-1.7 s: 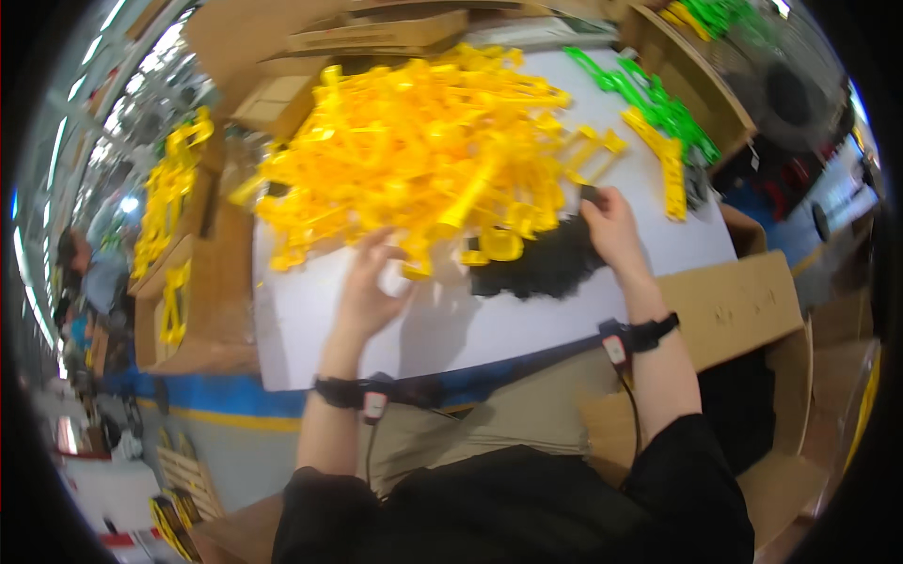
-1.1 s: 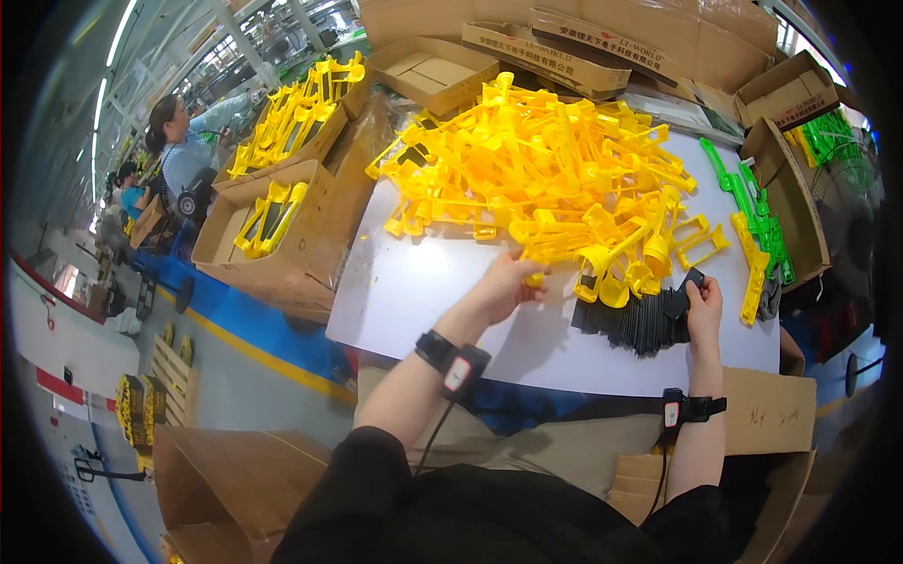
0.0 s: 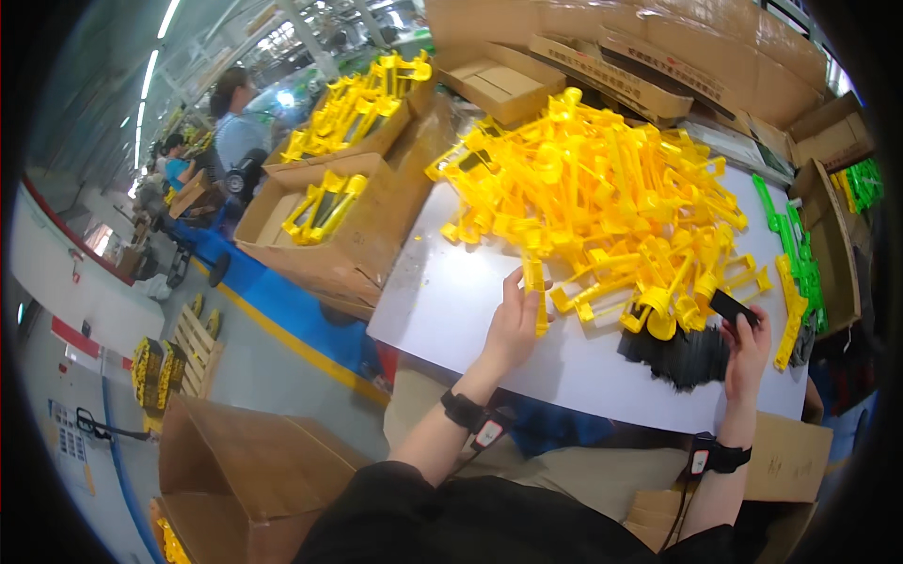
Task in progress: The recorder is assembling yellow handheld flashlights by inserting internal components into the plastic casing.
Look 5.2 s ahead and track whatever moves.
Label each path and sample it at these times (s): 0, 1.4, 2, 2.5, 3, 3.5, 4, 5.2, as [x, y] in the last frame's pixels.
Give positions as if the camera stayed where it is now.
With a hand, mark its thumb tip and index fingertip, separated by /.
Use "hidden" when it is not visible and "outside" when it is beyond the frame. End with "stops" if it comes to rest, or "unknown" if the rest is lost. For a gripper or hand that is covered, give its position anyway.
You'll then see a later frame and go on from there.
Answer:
yellow plastic flashlight casing: [533, 286] [625, 346] [606, 341] [530, 345] [553, 358] [605, 333] [612, 332] [608, 326]
black rectangular panel: [734, 309] [625, 365] [614, 355] [532, 353] [556, 366] [615, 348] stops
left hand: [542, 294]/[531, 275] [631, 366]/[631, 358] [619, 340]/[617, 334] [535, 338]/[530, 316] [553, 353]/[550, 337] [615, 337]/[612, 318] [629, 324]/[627, 319] [614, 313]/[618, 309]
right hand: [739, 313]/[746, 301] [635, 350]/[658, 326] [624, 358]/[624, 354] [700, 541]/[694, 530] outside [648, 368]/[655, 340] [627, 360]/[629, 355] [614, 359]/[627, 336]

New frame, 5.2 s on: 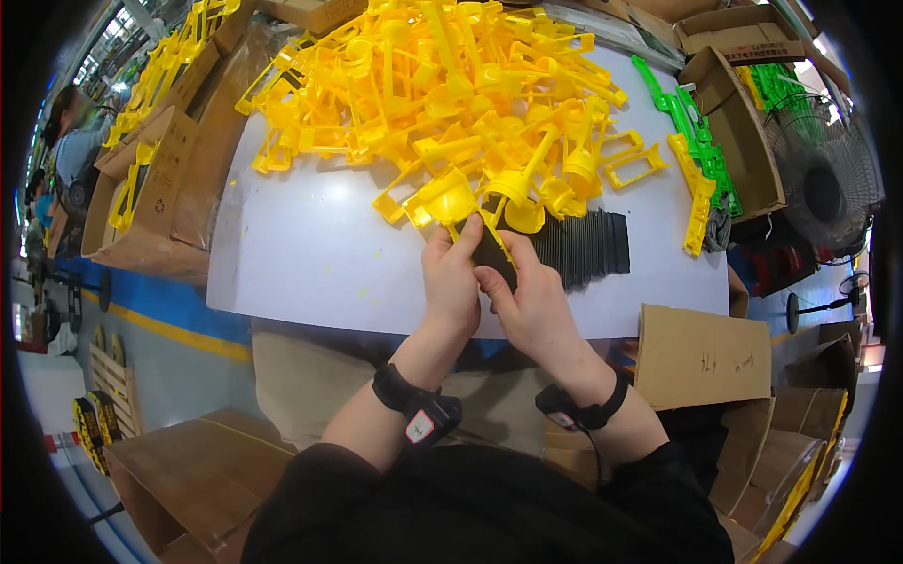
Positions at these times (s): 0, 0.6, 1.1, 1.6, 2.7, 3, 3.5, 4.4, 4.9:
yellow plastic flashlight casing: [468, 233] [469, 233] [470, 232] [481, 233] [467, 210] [460, 214] [471, 213] [450, 216] [452, 192]
black rectangular panel: [487, 251] [480, 246] [483, 247] [493, 250] [477, 228] [473, 233] [478, 230] [452, 217] [383, 215]
left hand: [472, 215]/[478, 210] [475, 227]/[485, 221] [469, 220]/[484, 216] [479, 218]/[495, 221] [469, 201]/[476, 198] [449, 188]/[469, 202] [474, 207]/[481, 204] [449, 266]/[446, 232] [435, 234]/[425, 203]
right hand: [482, 273]/[496, 242] [493, 264]/[495, 237] [480, 271]/[493, 233] [481, 272]/[501, 229] [486, 270]/[481, 258] [478, 265]/[481, 264] [478, 257]/[470, 242] [473, 265]/[484, 234] [477, 217]/[486, 211]

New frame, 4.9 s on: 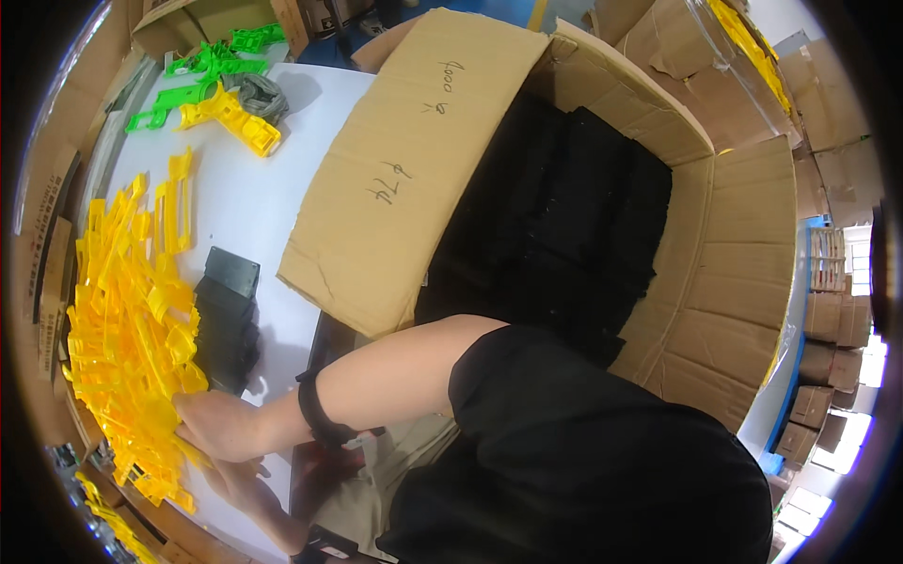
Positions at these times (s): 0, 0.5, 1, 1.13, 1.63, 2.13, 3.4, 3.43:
yellow plastic flashlight casing: [181, 434] [183, 482] [211, 515] outside outside hidden hidden hidden
black rectangular panel: [204, 474] [211, 499] [218, 518] outside hidden hidden hidden hidden
left hand: [214, 447]/[199, 433] [221, 511]/[213, 510] [216, 529]/[215, 523] outside outside [241, 490]/[229, 481] stops
right hand: [189, 437]/[191, 412] [193, 439]/[173, 412] [213, 397]/[196, 392] [217, 400]/[202, 398] [114, 316]/[93, 311] [598, 169]/[604, 108] [573, 182]/[592, 109] [572, 181]/[592, 109]

